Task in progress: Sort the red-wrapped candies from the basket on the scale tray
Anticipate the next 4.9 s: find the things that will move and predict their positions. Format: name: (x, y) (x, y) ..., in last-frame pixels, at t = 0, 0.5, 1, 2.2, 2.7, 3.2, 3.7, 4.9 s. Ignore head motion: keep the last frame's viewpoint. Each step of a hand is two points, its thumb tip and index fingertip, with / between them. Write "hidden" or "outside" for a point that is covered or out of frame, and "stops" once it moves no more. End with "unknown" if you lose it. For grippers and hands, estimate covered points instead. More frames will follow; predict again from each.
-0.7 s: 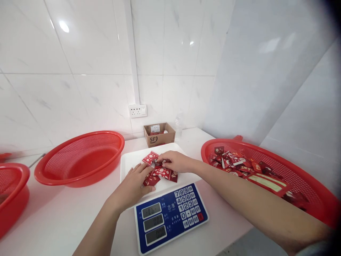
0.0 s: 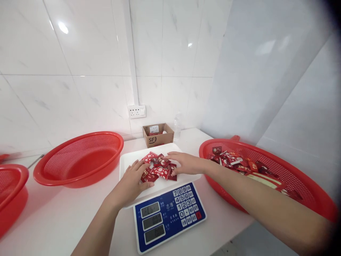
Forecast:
large dark red candy packet with gold print: (149, 176) (146, 176) (146, 176) (99, 154) (112, 164) stops
red and white patterned candy: (150, 158) (150, 158) (150, 158) (150, 158) (151, 157) (135, 156) (117, 148) hidden
small red and black candy: (157, 163) (157, 163) (157, 163) (157, 163) (155, 162) (140, 164) (141, 172) (141, 172)
left hand: (152, 182)/(151, 165) (111, 172)/(106, 163) (82, 189)/(83, 181) (105, 149)/(103, 141) (154, 157)/(152, 153) (134, 159)/(133, 150) (116, 147)/(115, 142) (115, 152)/(115, 148)
right hand: (173, 175)/(162, 158) (194, 181)/(190, 172) (170, 170)/(164, 166) (166, 173)/(158, 168) (167, 180)/(161, 175) (167, 178)/(160, 177) (167, 178)/(157, 175) (170, 160)/(166, 157)

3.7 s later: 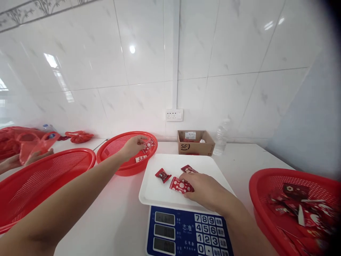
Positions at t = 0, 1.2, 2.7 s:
red and white patterned candy: (148, 146) hidden (126, 157)
maroon candy packet with pale lettering: (198, 189) (198, 189) (193, 183)
left hand: (147, 145)/(148, 140) (146, 148)/(147, 145) (184, 175)/(185, 171)
right hand: (189, 193)/(180, 185) (198, 175)/(194, 169) (199, 185)/(189, 177)

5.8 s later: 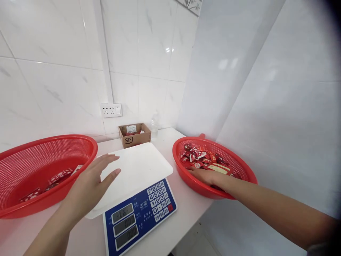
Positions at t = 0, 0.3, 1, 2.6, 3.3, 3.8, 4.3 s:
red candy packet with black and white characters: hidden hidden (176, 147) (134, 174) (132, 167) stops
maroon candy packet with white rings: hidden hidden hidden (112, 168) (117, 168) (115, 174) (116, 175)
left hand: (120, 168)/(119, 158) (119, 173)/(120, 164) (124, 175)/(125, 168) (117, 179)/(123, 173) (117, 179)/(125, 171) (117, 174)/(123, 167) (120, 176)/(125, 169)

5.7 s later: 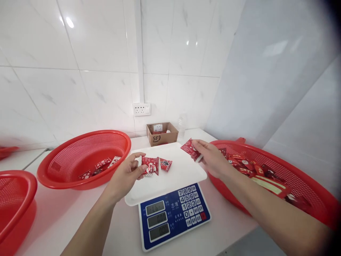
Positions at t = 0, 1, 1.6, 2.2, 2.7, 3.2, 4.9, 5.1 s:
red candy packet with round white logo: (150, 166) (160, 178) (157, 176) (159, 175) stops
dark red candy packet with cream picture: (191, 149) hidden hidden hidden (177, 169) (172, 173) (171, 165) (171, 165)
small red candy: hidden hidden hidden (161, 166) (143, 158) hidden (147, 172) (147, 172)
left hand: (149, 163)/(146, 156) (159, 185)/(166, 181) (158, 182)/(162, 177) (161, 167)/(164, 165) (141, 155)/(143, 166) (140, 168)/(139, 173) (145, 165)/(147, 163) (142, 163)/(144, 160)

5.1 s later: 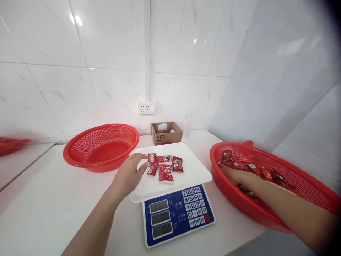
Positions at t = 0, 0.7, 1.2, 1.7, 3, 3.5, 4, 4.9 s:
small red candy: (152, 169) (152, 169) (152, 169) (152, 169) (152, 169) (153, 168) (161, 161) (174, 159)
small orange-red candy: hidden (227, 168) (179, 152) (157, 162) stops
red candy packet with black picture: hidden hidden (193, 160) (175, 160) (178, 175) stops
left hand: (147, 161)/(149, 159) (129, 161)/(128, 158) (140, 162)/(139, 158) (145, 169)/(146, 161) (146, 168)/(146, 160) (156, 172)/(154, 165) (155, 167)/(156, 163) (173, 165)/(172, 171)

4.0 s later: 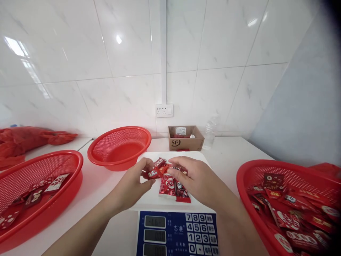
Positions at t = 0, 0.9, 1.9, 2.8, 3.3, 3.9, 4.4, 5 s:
maroon candy packet with white rings: (159, 164) (159, 164) (159, 164) (159, 164) (159, 164) (161, 159) (170, 175) (167, 175)
small red candy: (154, 174) (159, 176) (154, 176) (124, 146) hidden hidden hidden hidden
left hand: (153, 177)/(154, 173) (166, 181)/(165, 187) (165, 177)/(165, 189) (127, 145)/(120, 155) (153, 157)/(150, 160) (161, 162)/(157, 163) (176, 177)/(171, 181) (169, 180)/(161, 190)
right hand: (170, 166)/(166, 167) (166, 172)/(166, 179) (163, 170)/(167, 178) (180, 155)/(186, 172) (179, 157)/(181, 169) (179, 157)/(178, 166) (174, 159)/(191, 178) (165, 161)/(175, 178)

